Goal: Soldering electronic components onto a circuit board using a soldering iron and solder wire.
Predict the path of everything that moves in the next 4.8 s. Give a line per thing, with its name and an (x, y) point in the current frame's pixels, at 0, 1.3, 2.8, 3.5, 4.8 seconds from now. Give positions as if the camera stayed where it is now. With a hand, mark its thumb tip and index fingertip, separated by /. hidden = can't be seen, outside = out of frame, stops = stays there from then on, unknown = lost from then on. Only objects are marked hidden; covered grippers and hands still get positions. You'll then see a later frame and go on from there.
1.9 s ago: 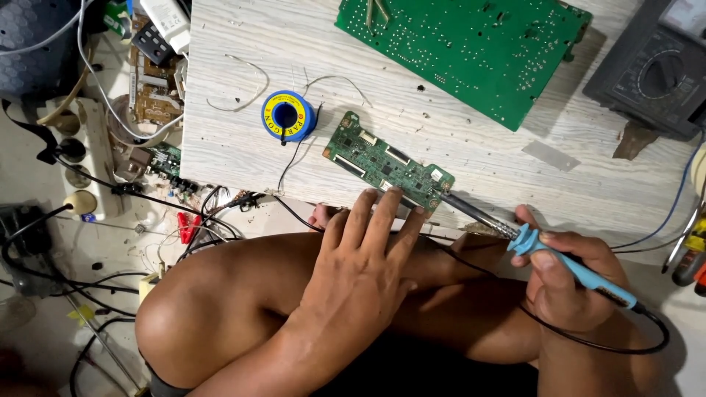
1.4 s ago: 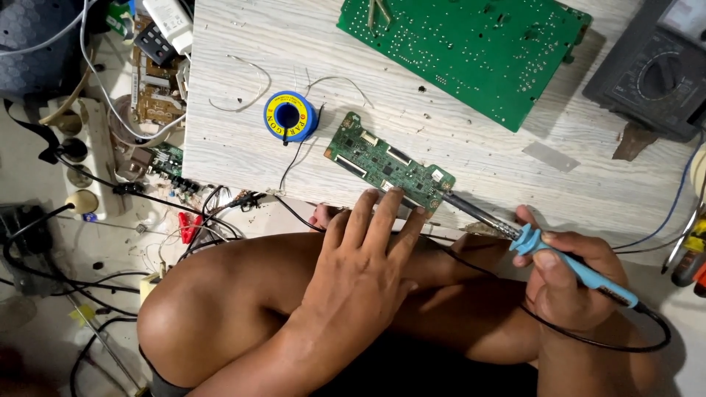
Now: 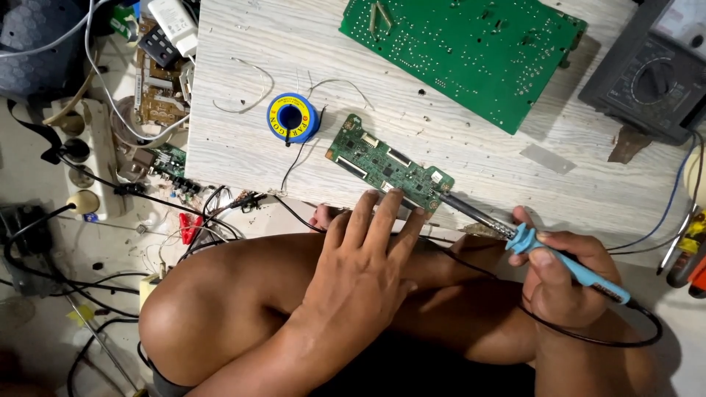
light blue soldering iron: (525, 240) (525, 242) (529, 244) (524, 244) (583, 269)
left hand: (409, 278)/(420, 207) (407, 279)/(419, 207) (408, 280)/(419, 208) (409, 279)/(419, 207) (411, 254)/(426, 235)
right hand: (545, 255)/(550, 246) (546, 257)/(552, 249) (549, 257)/(556, 252) (546, 258)/(553, 251) (612, 294)/(608, 278)

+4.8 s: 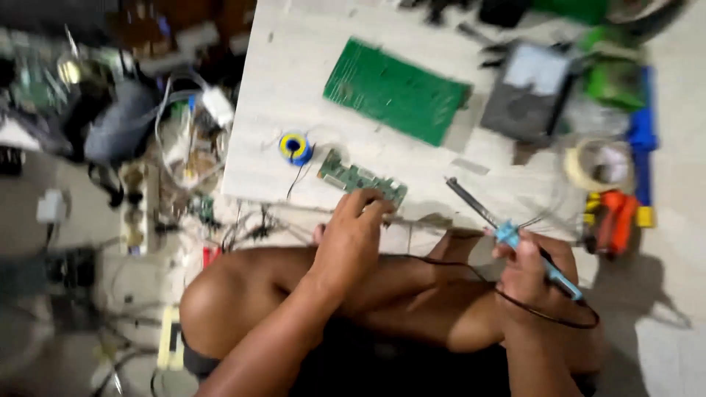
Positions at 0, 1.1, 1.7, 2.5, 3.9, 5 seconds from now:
light blue soldering iron: (509, 234) (521, 237) (504, 238) (583, 249) hidden (462, 246)
left hand: (382, 228)/(391, 214) (425, 220)/(449, 195) (385, 194)/(380, 156) (428, 320)/(406, 273) (411, 293)/(401, 265) (375, 256)/(374, 217)
right hand: (530, 247)/(527, 238) (544, 245)/(542, 237) (511, 259)/(522, 237) (591, 260)/(604, 246) (613, 327)/(594, 306) (474, 256)/(479, 246)

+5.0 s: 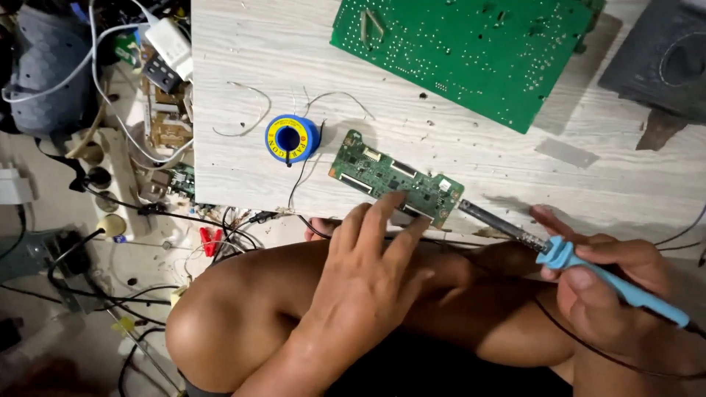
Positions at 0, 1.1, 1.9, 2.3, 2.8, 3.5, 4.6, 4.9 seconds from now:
light blue soldering iron: (559, 255) (603, 294) (556, 254) (549, 252) (544, 253) stops
right hand: (578, 271)/(591, 261) (617, 313)/(629, 300) (578, 272)/(581, 256) (571, 269)/(572, 260) (563, 267)/(567, 256) stops

